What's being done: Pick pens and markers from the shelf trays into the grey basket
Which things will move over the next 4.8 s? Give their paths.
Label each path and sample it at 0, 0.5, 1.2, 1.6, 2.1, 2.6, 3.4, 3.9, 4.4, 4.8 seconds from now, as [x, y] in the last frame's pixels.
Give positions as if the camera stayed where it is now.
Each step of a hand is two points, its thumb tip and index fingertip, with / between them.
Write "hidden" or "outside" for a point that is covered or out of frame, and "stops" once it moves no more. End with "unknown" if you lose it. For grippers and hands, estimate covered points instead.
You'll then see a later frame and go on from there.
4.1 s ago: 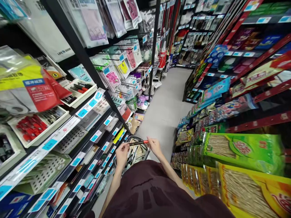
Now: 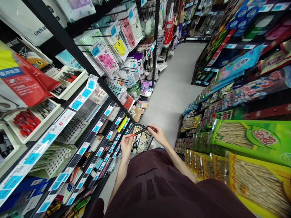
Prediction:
black marker with red cap: [137, 133] [137, 133] [141, 135] [139, 130] [71, 92] [67, 83] [69, 79] stops
left hand: [133, 136]/[130, 137] [132, 137]/[127, 136] [137, 143]/[137, 141] [130, 138]/[131, 138] [73, 114]/[71, 114] [63, 84]/[67, 83] [106, 118]/[107, 115] [131, 158]/[132, 156] [136, 159]/[139, 158] [133, 168]/[135, 168]
right hand: [148, 128]/[146, 126] [147, 130]/[144, 129] [143, 130]/[143, 125] [144, 127]/[145, 124] [146, 127]/[146, 123] [151, 127]/[150, 123] [152, 127]/[151, 125] [150, 129]/[150, 128] [150, 132]/[150, 132] [151, 138]/[152, 139]

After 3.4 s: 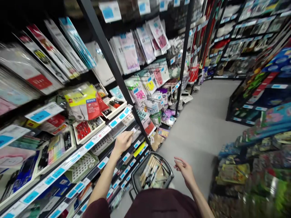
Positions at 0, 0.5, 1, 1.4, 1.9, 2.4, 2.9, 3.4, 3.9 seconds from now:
left hand: [132, 138]/[134, 135] [144, 192]/[146, 191] [150, 198]/[153, 197] [144, 210]/[147, 212] [150, 210]/[154, 212] [163, 183]/[165, 184] [160, 172]/[161, 174] [161, 170]/[162, 169] [161, 164]/[162, 165]
right hand: [174, 159]/[173, 158] [171, 161]/[171, 161] [171, 166]/[172, 166] [172, 175]/[173, 177] [174, 186]/[174, 187] [175, 190]/[175, 190] [175, 180]/[174, 181] [174, 175]/[173, 174] [173, 174]/[174, 174]

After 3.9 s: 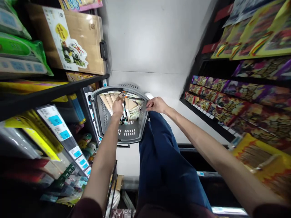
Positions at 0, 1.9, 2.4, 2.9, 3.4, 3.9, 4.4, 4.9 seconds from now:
white glue bottle with teal cap: [123, 112] [132, 190] outside outside outside outside outside outside
left hand: [121, 103]/[124, 101] outside unknown

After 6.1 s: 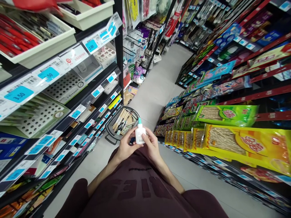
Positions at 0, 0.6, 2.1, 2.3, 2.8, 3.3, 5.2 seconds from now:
white glue bottle with teal cap: [140, 134] [139, 135] [139, 135] [137, 134] [129, 137] hidden hidden
left hand: [142, 145]/[136, 128] [142, 146]/[135, 129] [140, 145]/[135, 129] [139, 143]/[134, 128] [125, 138]/[128, 142] [113, 128]/[115, 130] [129, 133]/[129, 132]
right hand: [142, 135]/[140, 127] [145, 134]/[141, 129] [144, 137]/[142, 130] [142, 138]/[141, 129] [145, 142]/[143, 143] [156, 138]/[154, 138] unknown

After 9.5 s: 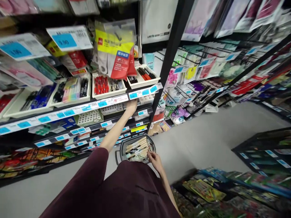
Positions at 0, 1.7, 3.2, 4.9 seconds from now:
left hand: [137, 103]/[139, 97] [137, 156]/[137, 156] [138, 150]/[137, 150] unknown

